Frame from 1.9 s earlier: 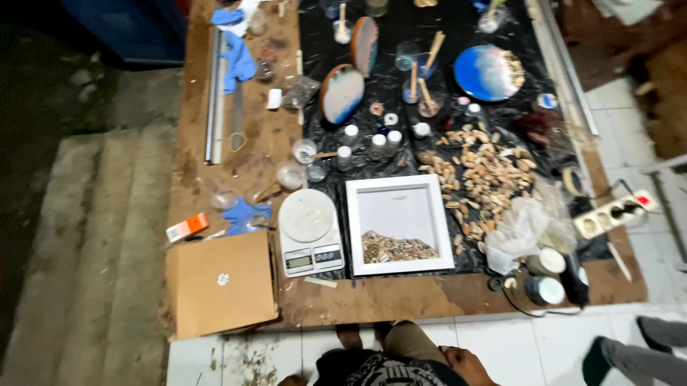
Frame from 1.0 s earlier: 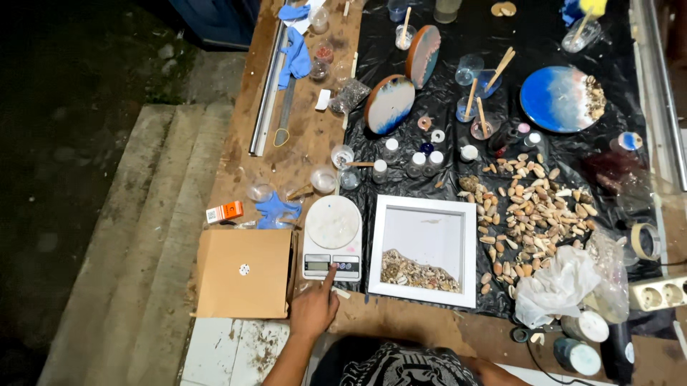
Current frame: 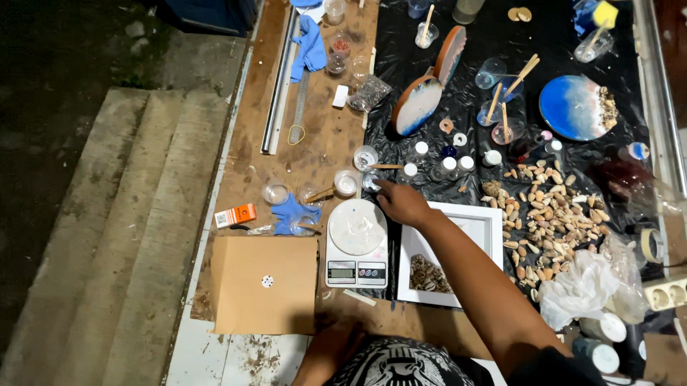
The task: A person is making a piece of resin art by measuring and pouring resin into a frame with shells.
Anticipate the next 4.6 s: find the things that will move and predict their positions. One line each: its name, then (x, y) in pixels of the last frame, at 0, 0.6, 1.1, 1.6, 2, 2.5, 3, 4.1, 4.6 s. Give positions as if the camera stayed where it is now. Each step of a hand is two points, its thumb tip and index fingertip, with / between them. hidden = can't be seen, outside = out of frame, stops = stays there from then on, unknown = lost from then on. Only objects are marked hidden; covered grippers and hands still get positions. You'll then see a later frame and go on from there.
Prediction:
clear plastic cup: (371, 183) (379, 189) (391, 202) (370, 256) hidden hidden hidden (392, 198) (392, 198)
left hand: (361, 332)/(360, 331) (368, 337)/(368, 328) (342, 323)/(337, 313) (385, 249)/(377, 234) (382, 193)/(380, 188) (379, 189)/(374, 191) (385, 196)/(378, 201) (290, 217)/(287, 213) (286, 211)/(283, 217)
right hand: (380, 198)/(374, 182) (390, 208)/(384, 201) (408, 214)/(406, 211) (397, 272)/(391, 266) (503, 278)/(515, 265) (495, 290)/(503, 279) (493, 290)/(503, 280) stops

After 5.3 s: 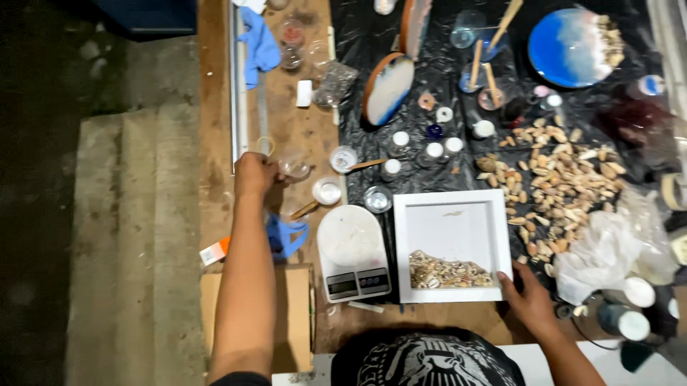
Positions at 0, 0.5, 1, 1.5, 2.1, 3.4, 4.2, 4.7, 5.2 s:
left hand: (273, 168)/(272, 171) (280, 178)/(267, 167) (378, 276)/(388, 270) (452, 343)/(450, 289) (270, 252)/(267, 236) (310, 350)/(270, 318) (382, 316)/(376, 280) (384, 323)/(378, 283) (358, 276)/(357, 259)
right hand: (503, 275)/(508, 263) (500, 274)/(507, 260) (520, 285)/(523, 252) (547, 313)/(505, 249) (501, 300)/(518, 261) (413, 330)/(399, 307) (469, 327)/(457, 307) (473, 322)/(460, 304) (474, 322)/(462, 304)

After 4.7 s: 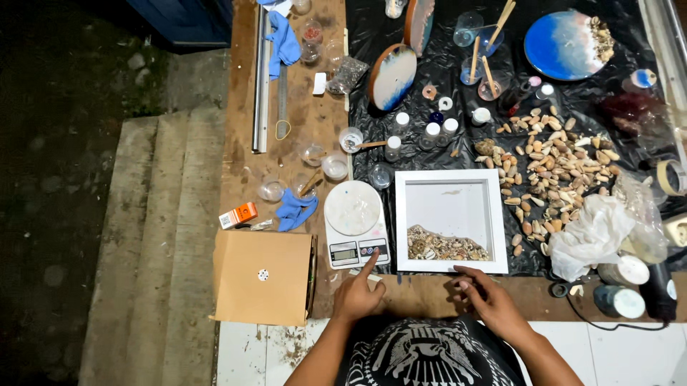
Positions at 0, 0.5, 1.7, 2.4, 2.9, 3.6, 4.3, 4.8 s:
clear plastic cup: (380, 176) (380, 176) (371, 260) (352, 208) stops
left hand: (380, 283)/(377, 249) (357, 234)/(358, 220) (365, 281)/(367, 263) (297, 286)/(296, 268) (312, 267)/(311, 248) (352, 259)/(356, 246) (366, 253)/(368, 238) (320, 272)/(320, 258)
right hand: (465, 284)/(454, 271) (466, 287)/(457, 272) (393, 271)/(386, 265) (372, 220)/(364, 213) (352, 246)/(350, 243) (496, 362)/(509, 379) (580, 295)/(584, 300) (581, 298)/(583, 302)

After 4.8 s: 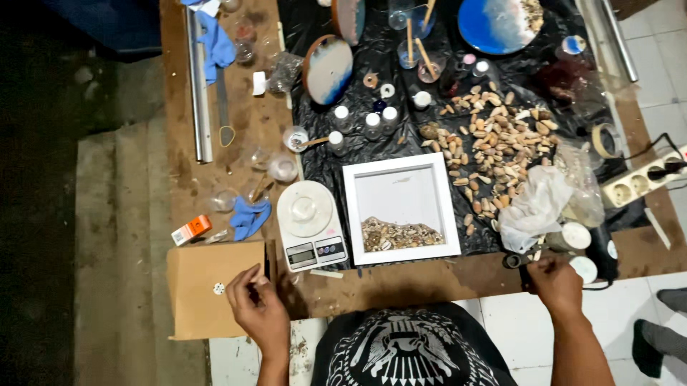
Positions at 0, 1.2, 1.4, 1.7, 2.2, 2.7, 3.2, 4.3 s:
small clear bottle: (389, 121) (389, 121) (389, 121) (389, 124) (420, 167) (351, 285) (331, 283) (310, 202)
white bottle cap: (390, 113) (390, 113) (390, 113) (390, 115) (431, 151) (332, 278) (301, 283) (287, 283)
left hand: (265, 281)/(263, 268) (336, 276)/(329, 248) (322, 278)/(311, 255) (291, 301)/(282, 283) (302, 271)/(290, 248) (333, 291)/(335, 267) (309, 279)/(304, 293) (279, 266)/(294, 288)
right hand: (532, 268)/(535, 271) (509, 199)/(507, 197) (413, 151)/(417, 132) (385, 129)/(392, 114) (414, 171)/(412, 162) (353, 300)/(342, 276) (336, 297)/(332, 269) (318, 209)/(307, 189)

